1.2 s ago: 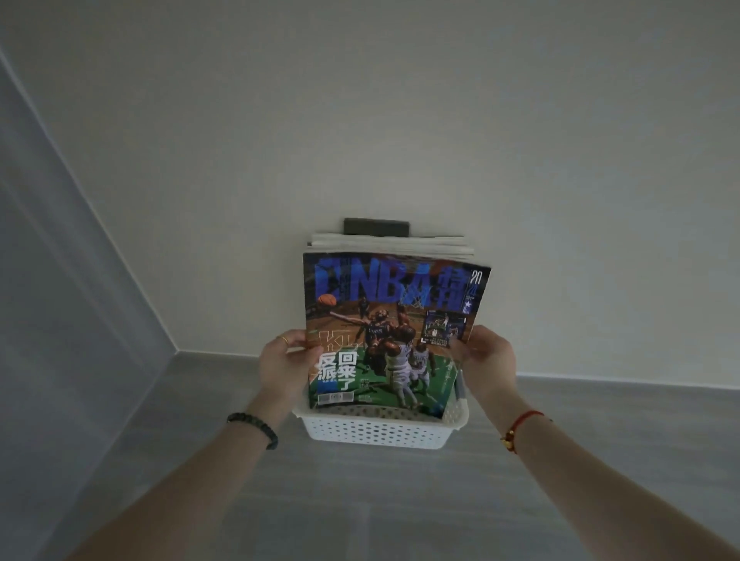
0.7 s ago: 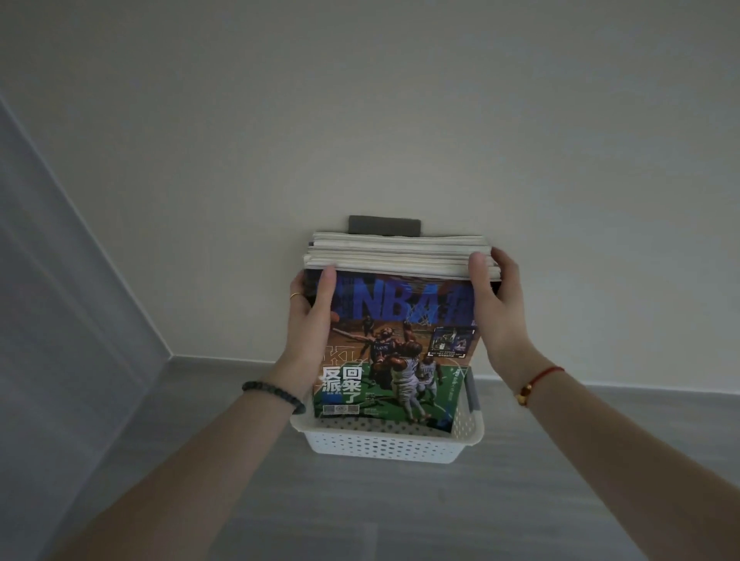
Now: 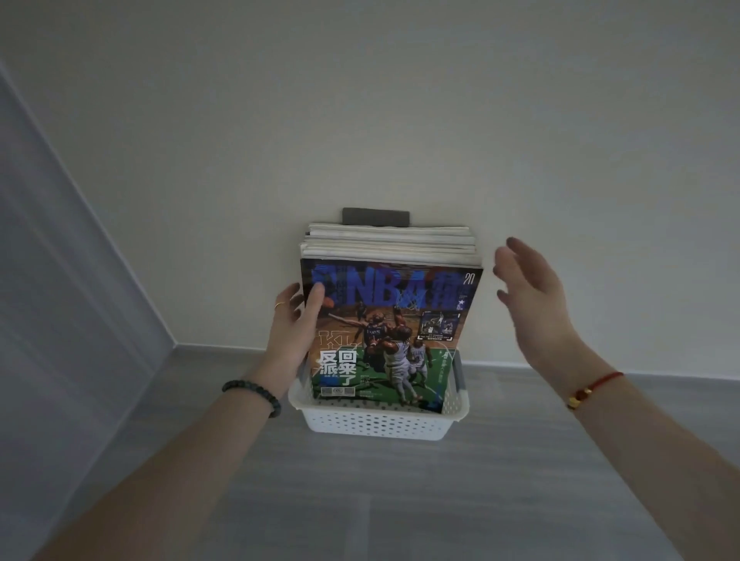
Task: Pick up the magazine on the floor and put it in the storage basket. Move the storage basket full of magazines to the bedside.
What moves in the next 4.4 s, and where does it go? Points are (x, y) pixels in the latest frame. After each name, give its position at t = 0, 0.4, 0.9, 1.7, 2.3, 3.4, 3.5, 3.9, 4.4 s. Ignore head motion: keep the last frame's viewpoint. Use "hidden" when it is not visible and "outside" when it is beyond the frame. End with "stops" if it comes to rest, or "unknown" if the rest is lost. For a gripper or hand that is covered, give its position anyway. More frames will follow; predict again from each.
NBA magazine with basketball cover: (387, 333) (385, 327) (385, 327) (371, 397) (257, 507) outside outside outside outside
white perforated storage basket: (379, 416) hidden hidden (398, 508) outside outside outside outside outside
stack of magazines: (391, 245) (391, 245) (391, 245) (346, 299) (191, 396) outside outside outside outside

